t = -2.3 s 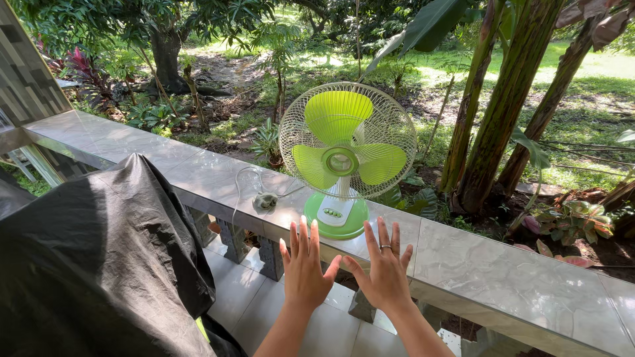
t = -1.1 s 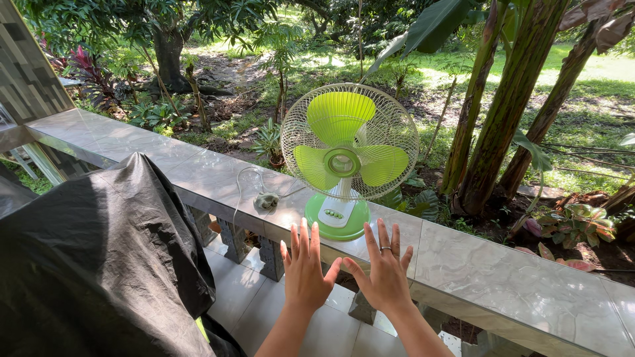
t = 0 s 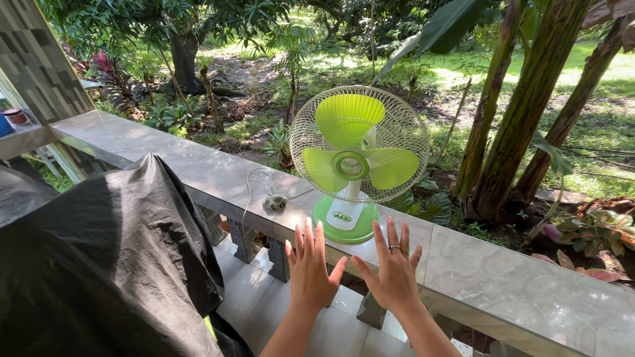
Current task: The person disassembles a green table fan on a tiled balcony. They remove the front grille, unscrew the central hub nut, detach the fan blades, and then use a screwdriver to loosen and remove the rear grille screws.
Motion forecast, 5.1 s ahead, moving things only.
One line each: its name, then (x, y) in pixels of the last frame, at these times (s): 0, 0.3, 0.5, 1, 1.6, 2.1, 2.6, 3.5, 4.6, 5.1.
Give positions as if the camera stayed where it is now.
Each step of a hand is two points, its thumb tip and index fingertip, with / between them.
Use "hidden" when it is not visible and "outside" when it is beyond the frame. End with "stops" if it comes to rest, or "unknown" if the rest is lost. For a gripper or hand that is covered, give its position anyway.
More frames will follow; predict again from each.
left hand: (344, 260)/(316, 226) (350, 257)/(322, 223) (355, 250)/(325, 218) (364, 227)/(330, 200) (310, 169)/(288, 151) (288, 144)/(288, 146) (290, 143)/(289, 139) (310, 132)/(292, 118) (420, 164)/(411, 129) (422, 165)/(411, 130)
right hand: (353, 259)/(377, 223) (359, 254)/(381, 220) (364, 246)/(384, 211) (362, 228)/(376, 192) (329, 166)/(347, 135) (338, 119)/(359, 85) (336, 125)/(362, 90) (346, 133)/(365, 99) (433, 145)/(431, 158) (431, 147)/(429, 159)

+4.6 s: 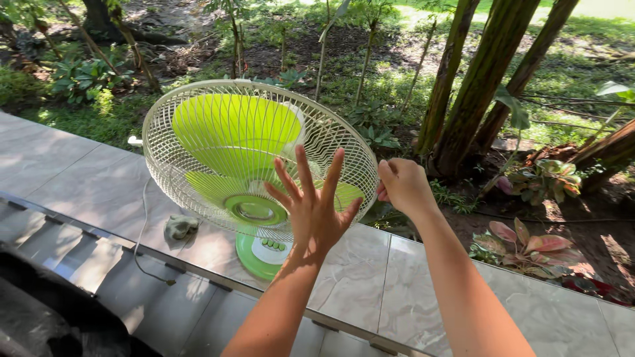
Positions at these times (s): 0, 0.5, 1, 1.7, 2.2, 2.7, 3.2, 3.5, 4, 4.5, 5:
left hand: (361, 200)/(341, 153) (364, 201)/(341, 154) (361, 200)/(334, 151) (333, 234)/(295, 205) (339, 270)/(304, 239) (340, 273)/(309, 239) (337, 273)/(304, 239) (337, 271)/(302, 238) (340, 267)/(306, 236) (326, 268)/(293, 236) (244, 258)/(231, 248)
right hand: (381, 162)/(379, 179) (379, 165)/(377, 181) (388, 179)/(380, 186) (399, 176)/(383, 196) (341, 231)/(333, 235) (330, 234)/(330, 236) (336, 226)/(332, 220) (338, 225)/(333, 223) (334, 230)/(329, 227) (340, 238)/(332, 242) (261, 267)/(264, 252)

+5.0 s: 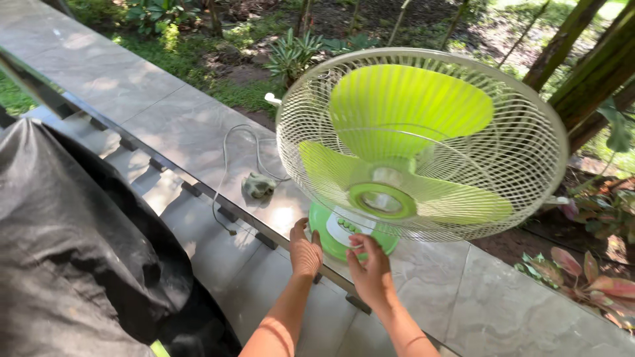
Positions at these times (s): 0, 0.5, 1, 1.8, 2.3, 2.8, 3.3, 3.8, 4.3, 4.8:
white wire front grille with green centre: (397, 169) (397, 169) (397, 169) (397, 169) (379, 159) (375, 160) (384, 168) (381, 171) (381, 180) (383, 181)
left hand: (316, 233)/(305, 220) (308, 194)/(320, 199) (327, 217)/(327, 216) (316, 198)/(314, 200) (283, 165)/(290, 171) (269, 162)/(280, 164) (272, 168)/(275, 162) (276, 166)/(283, 159) (263, 183)/(266, 178) (261, 188)/(269, 187)
right hand: (348, 252)/(351, 237) (317, 224)/(320, 202) (311, 218)/(308, 181) (312, 222)/(307, 183) (324, 212)/(343, 173) (450, 197)/(521, 182) (485, 212)/(526, 209) (480, 217)/(518, 215) (508, 221)/(522, 219) (511, 220)/(526, 215)

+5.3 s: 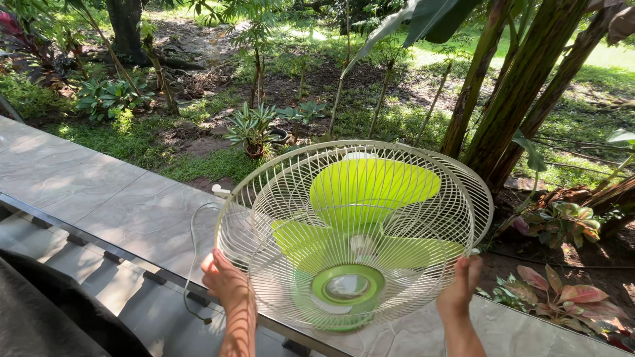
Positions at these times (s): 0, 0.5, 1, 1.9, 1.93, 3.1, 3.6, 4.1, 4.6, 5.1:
white wire front grille with green centre: (346, 248) (340, 246) (365, 231) (513, 327) (523, 333) outside outside outside stops
left hand: (215, 250)/(217, 256) (209, 244)/(213, 248) (232, 250)/(244, 241) (349, 303)/(353, 302) (355, 304)/(359, 303) (465, 326)/(454, 306) (468, 328)/(448, 314) (470, 326)/(450, 308) (442, 319)/(428, 292) (347, 265)/(341, 253)
right hand: (466, 260)/(460, 259) (457, 265)/(461, 264) (506, 245)/(515, 232) outside outside outside outside outside (509, 330)/(539, 315) (410, 286)/(427, 267)

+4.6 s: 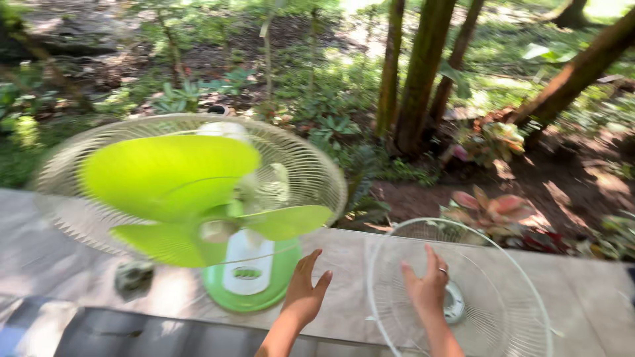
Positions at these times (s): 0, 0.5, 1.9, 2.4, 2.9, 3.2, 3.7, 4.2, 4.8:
white hub nut: (214, 231) (214, 231) (217, 219) (216, 222) (216, 220) (215, 220) (220, 218) (207, 220) (224, 226)
lime green fan blades: (203, 208) (203, 208) (224, 190) (229, 190) (231, 188) (226, 189) (229, 188) (226, 190) (213, 199)
green and white table fan: (228, 216) (228, 216) (228, 216) (228, 216) (228, 216) (228, 216) (237, 200) (233, 202) (237, 207)
left hand: (329, 274)/(318, 251) (198, 251)/(193, 240) (207, 228)/(198, 211) (205, 223)/(200, 208) (207, 221)/(201, 209) (202, 220)/(198, 206) (204, 219)/(196, 210) (205, 226)/(203, 210) (195, 231)/(200, 213)
right hand: (403, 265)/(428, 245) (268, 256)/(285, 232) (202, 238)/(227, 234) (189, 230)/(231, 235) (191, 226)/(230, 229) (192, 225)/(230, 232) (196, 222)/(230, 234) (190, 224)/(217, 213) (246, 215)/(249, 222)

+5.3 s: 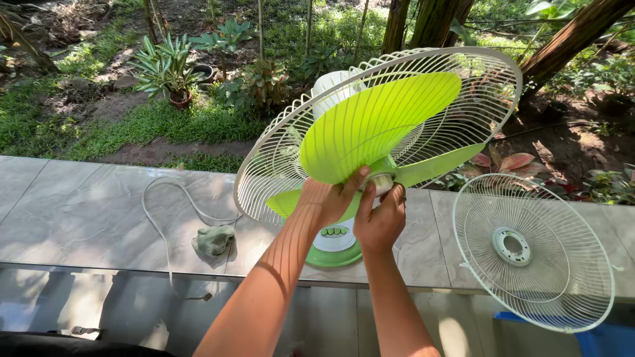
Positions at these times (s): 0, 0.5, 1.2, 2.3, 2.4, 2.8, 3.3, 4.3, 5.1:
left hand: (365, 169)/(359, 175) (370, 166)/(359, 177) (366, 166)/(361, 156) (365, 182)/(358, 176) (362, 183)/(355, 174) (357, 187)/(351, 178) (355, 189)/(352, 178) (364, 196)/(348, 173) (363, 197)/(344, 178)
right hand: (369, 184)/(380, 188) (376, 175)/(377, 189) (399, 172)/(369, 190) (370, 202)/(391, 180) (372, 197)/(388, 182) (371, 201)/(387, 178) (369, 202)/(387, 184) (368, 189)/(391, 177) (367, 187)/(394, 173)

